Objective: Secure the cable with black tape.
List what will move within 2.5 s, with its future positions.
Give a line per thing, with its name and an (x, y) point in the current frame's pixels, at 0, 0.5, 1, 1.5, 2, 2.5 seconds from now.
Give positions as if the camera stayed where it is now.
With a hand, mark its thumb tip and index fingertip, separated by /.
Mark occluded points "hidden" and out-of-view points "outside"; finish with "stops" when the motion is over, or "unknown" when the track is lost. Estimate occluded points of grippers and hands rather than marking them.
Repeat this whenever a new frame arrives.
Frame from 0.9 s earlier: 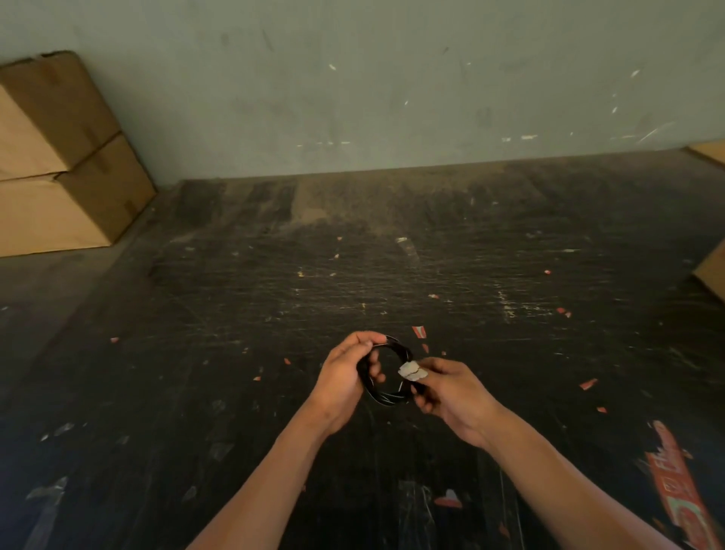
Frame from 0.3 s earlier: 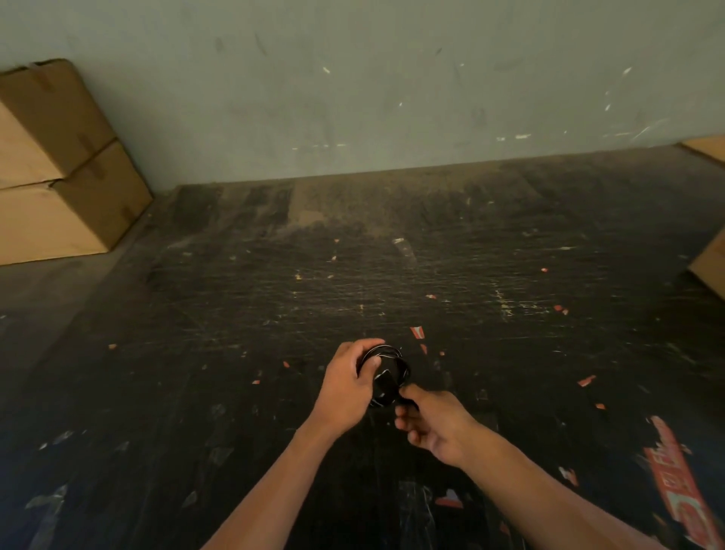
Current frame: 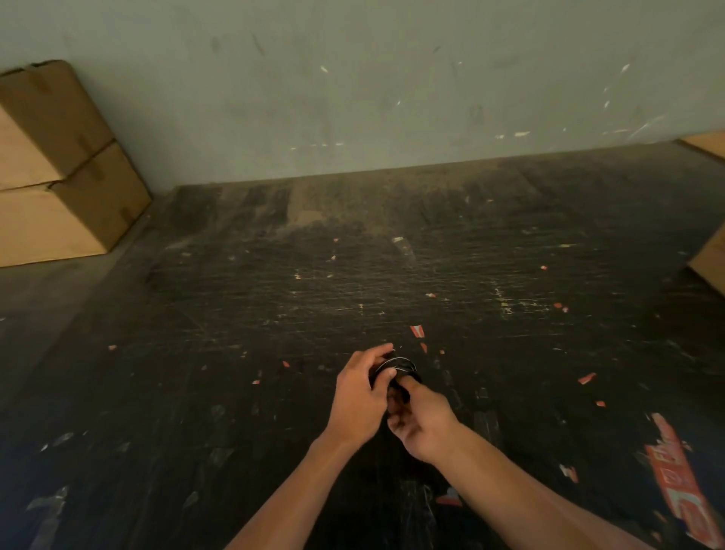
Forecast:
coiled black cable: (395, 378) (396, 386) (388, 397) (391, 404) (386, 405) (387, 371)
strip of black tape: (392, 357) (383, 350) (378, 354) (395, 363) (399, 371) hidden
left hand: (389, 367)/(392, 344) (384, 372)/(385, 356) (379, 371)/(380, 359) (393, 379)/(398, 371) (394, 380)/(378, 363) (377, 378)/(366, 361)
right hand: (393, 379)/(383, 382) (391, 383)/(380, 374) (398, 373)/(391, 362) (405, 365)/(396, 361) (399, 370)/(392, 352) (421, 349)/(415, 343)

